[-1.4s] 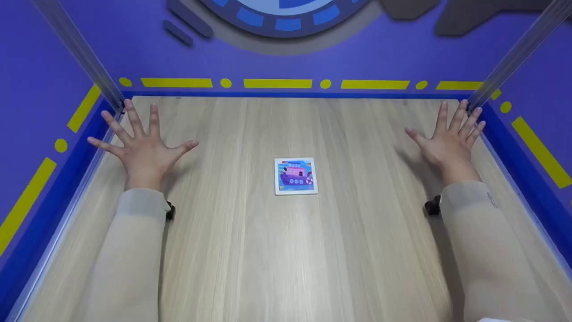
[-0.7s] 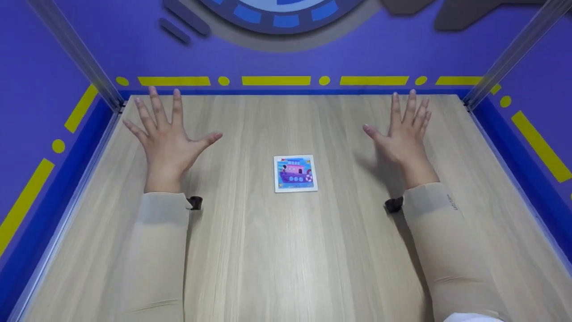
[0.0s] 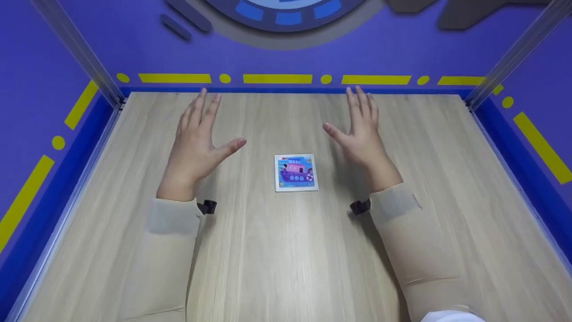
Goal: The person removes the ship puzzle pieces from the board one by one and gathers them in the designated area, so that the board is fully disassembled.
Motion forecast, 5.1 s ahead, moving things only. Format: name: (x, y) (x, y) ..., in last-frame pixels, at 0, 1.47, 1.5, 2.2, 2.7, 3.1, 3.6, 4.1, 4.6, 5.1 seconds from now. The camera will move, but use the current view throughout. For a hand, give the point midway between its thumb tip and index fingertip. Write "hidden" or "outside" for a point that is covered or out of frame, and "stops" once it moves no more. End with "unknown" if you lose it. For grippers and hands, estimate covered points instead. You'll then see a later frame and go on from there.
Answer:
left hand: (236, 120) (281, 170) (281, 171) (282, 178) (282, 178) (283, 182) stops
right hand: (337, 110) (289, 168) (289, 168) (289, 171) (289, 167) stops

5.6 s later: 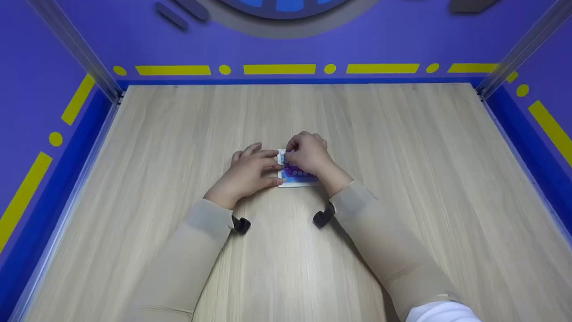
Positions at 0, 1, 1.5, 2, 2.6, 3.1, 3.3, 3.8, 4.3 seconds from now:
light blue puzzle piece with black mark: (283, 158) (286, 159) (287, 158) (286, 158) (285, 156) (312, 128) (329, 118) (376, 114) (382, 122)
right hand: (291, 159) (293, 158) (294, 158) (294, 158) (292, 157) (319, 130) (336, 121) (381, 114) (390, 123)

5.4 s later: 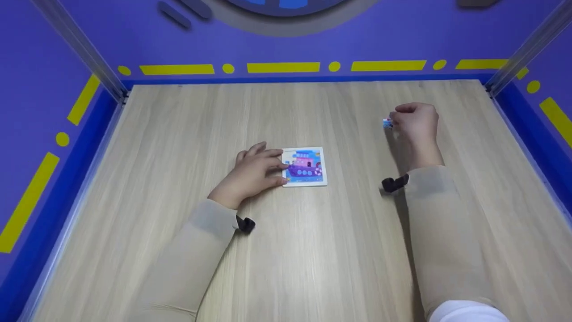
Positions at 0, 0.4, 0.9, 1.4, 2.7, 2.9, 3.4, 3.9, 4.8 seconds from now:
right hand: (393, 116) (360, 117) (314, 137) (301, 156) stops

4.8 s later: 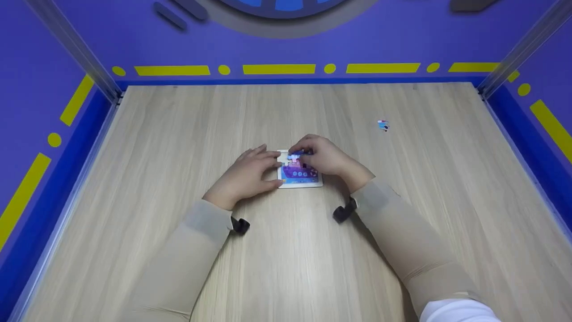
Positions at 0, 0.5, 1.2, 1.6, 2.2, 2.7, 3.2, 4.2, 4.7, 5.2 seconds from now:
blue and pink ship cabin puzzle piece: (297, 157) (297, 160) (299, 161) (300, 154) (344, 138) (388, 125) (400, 124) hidden hidden (403, 124)
right hand: (298, 159) (300, 159) (304, 166) (306, 160) (350, 143) (392, 130) (407, 128) (395, 119) (363, 115) (336, 126)

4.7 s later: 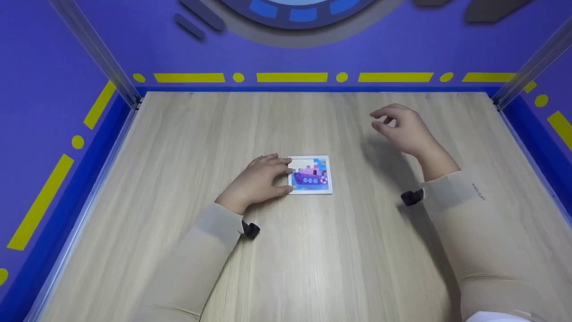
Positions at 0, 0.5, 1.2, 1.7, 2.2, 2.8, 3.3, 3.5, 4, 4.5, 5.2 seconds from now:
light blue sky puzzle piece: (321, 164) (321, 164) (321, 164) (321, 165) (321, 165) (322, 165) (321, 163) (321, 162) (319, 163) (324, 154) (378, 119)
right hand: (374, 124) (347, 134) (325, 160) (321, 170) (321, 172) (321, 171) (322, 166) (322, 166) (322, 163) (328, 153) (380, 120)

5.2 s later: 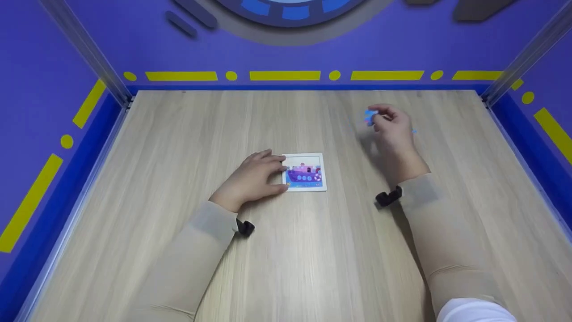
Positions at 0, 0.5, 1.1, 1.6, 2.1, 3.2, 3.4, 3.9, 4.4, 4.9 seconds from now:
light blue sky puzzle piece: (371, 116) (412, 104) (436, 115) (432, 126) (427, 129) stops
right hand: (373, 117) (419, 104) (440, 113) (438, 125) (434, 127) (427, 118) (415, 115) (375, 118) (334, 126) (308, 145)

